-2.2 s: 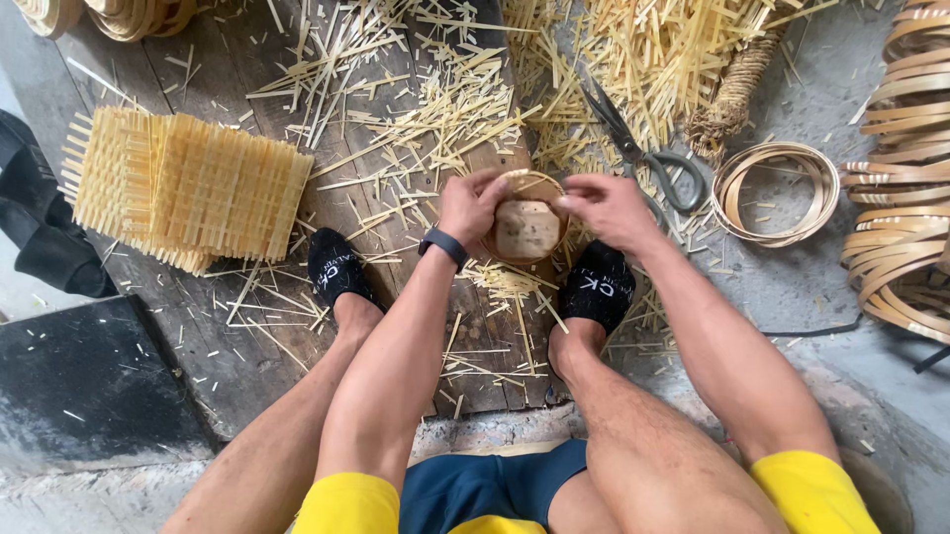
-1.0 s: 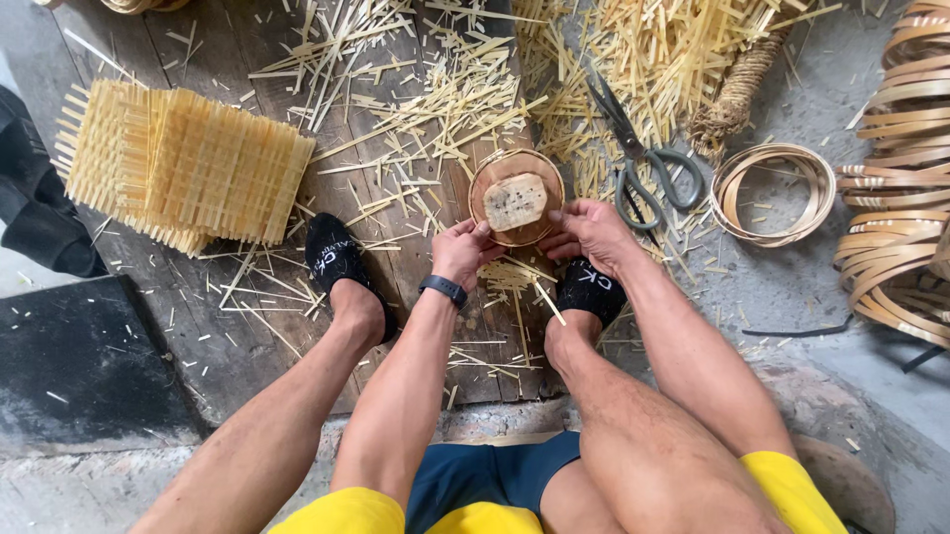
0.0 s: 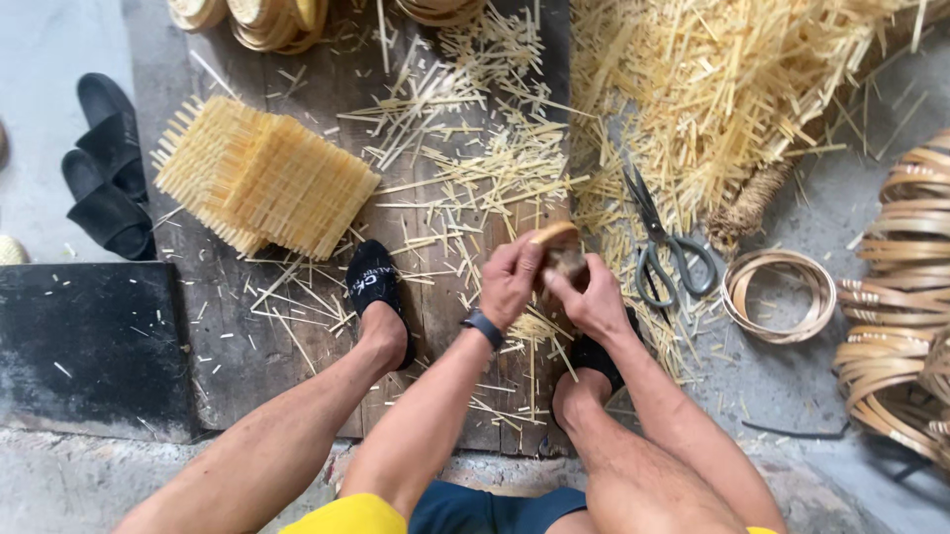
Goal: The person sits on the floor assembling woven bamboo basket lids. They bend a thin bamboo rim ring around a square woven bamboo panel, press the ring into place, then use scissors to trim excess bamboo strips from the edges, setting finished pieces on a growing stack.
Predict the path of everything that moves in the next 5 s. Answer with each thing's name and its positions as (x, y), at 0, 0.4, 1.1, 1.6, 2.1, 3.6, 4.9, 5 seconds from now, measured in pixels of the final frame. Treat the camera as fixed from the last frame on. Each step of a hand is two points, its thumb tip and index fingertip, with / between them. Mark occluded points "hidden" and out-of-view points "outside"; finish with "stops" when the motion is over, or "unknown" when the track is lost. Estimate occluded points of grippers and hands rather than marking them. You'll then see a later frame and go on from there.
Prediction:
round wooden mold with block handle: (561, 258) (560, 267) (582, 302) (518, 285) (495, 264) hidden hidden hidden
square woven bamboo panel: (303, 187) (303, 187) (303, 187) (303, 187) (299, 183) (523, 255) (505, 274) (505, 274)
thin bamboo rim ring: hidden hidden hidden hidden hidden hidden (675, 346) (651, 350)
left hand: (536, 248)/(539, 233) (557, 238)/(566, 234) outside (523, 253)/(522, 253) (299, 214)/(273, 228) (480, 257)/(465, 240) (603, 282)/(622, 272) (587, 276)/(605, 265)
right hand: (549, 277)/(569, 271) (566, 277)/(579, 271) (618, 296)/(601, 287) (579, 277)/(560, 270) (553, 274)/(546, 277) (566, 261)/(575, 251) (626, 350)/(645, 326) (602, 380)/(618, 357)

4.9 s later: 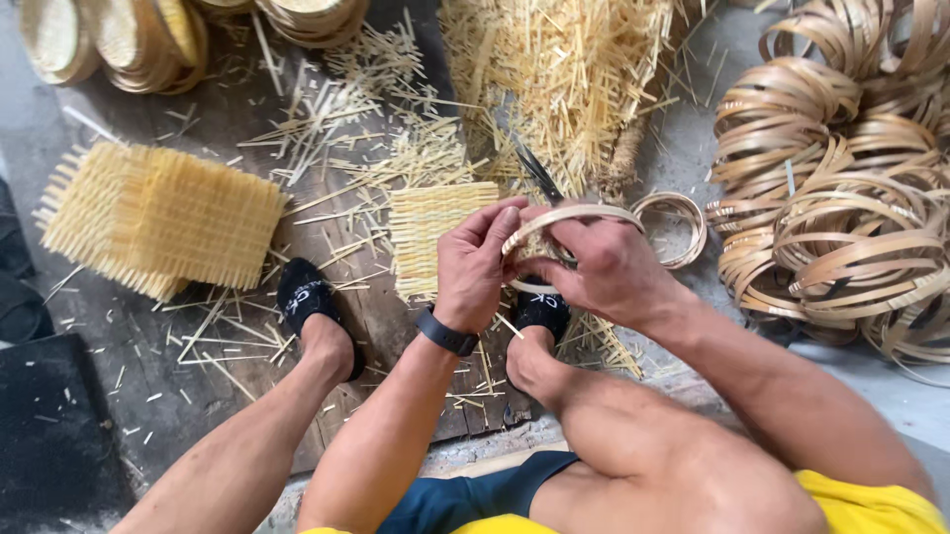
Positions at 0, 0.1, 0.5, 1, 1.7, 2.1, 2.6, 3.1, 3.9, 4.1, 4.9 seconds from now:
thin bamboo rim ring: (572, 249) (554, 257) (529, 309) (486, 309) (435, 262) (430, 237) (446, 240) (445, 242) (446, 239) (445, 239) (455, 234)
left hand: (505, 216)/(520, 206) (491, 214)/(504, 204) (467, 217)/(495, 244) (389, 194)/(421, 261) (391, 198)/(375, 221) (382, 213)/(384, 198) (408, 239)/(401, 230) (409, 244)/(400, 240) (409, 231)/(401, 230) (416, 217)/(410, 216) (452, 184)/(444, 194)
right hand: (532, 257)/(541, 232) (519, 286)/(527, 265) (476, 279)/(477, 253) (430, 257)/(428, 243) (460, 191)/(472, 228) (478, 213)/(473, 206) (482, 231)/(486, 221) (481, 227)/(484, 220) (475, 226)/(481, 215) (475, 219)/(482, 219) (473, 207)/(480, 220)

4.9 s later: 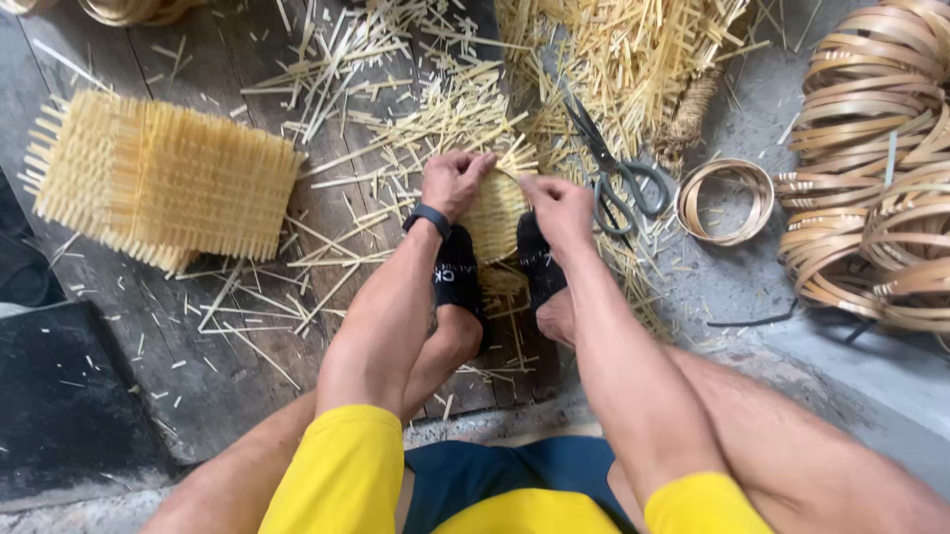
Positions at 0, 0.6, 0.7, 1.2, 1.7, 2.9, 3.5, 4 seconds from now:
round wooden mold with block handle: hidden (500, 171) (489, 152) (488, 194) (493, 194) (501, 193) (512, 201) (503, 203)
square woven bamboo panel: (496, 205) (528, 174) (531, 184) (512, 175) (507, 173) (505, 170) (505, 176) (500, 189)
large gray-handled scissors: (607, 163) (607, 163) (607, 163) (612, 175) (603, 213) (585, 185) (565, 176) (584, 182)
left hand: (495, 152)/(484, 161) (499, 189)/(497, 165) (491, 200)/(494, 191) (513, 216)/(463, 170) (509, 224)/(477, 168) (517, 219)/(489, 169) (502, 231)/(520, 185) (484, 233)/(520, 214)
right hand: (520, 181)/(527, 195) (708, 123)/(729, 121) (718, 163)/(737, 154) (616, 219)/(629, 190) (566, 232)/(568, 246) (602, 189)/(619, 182) (602, 178)/(615, 173) (606, 176)/(619, 175)

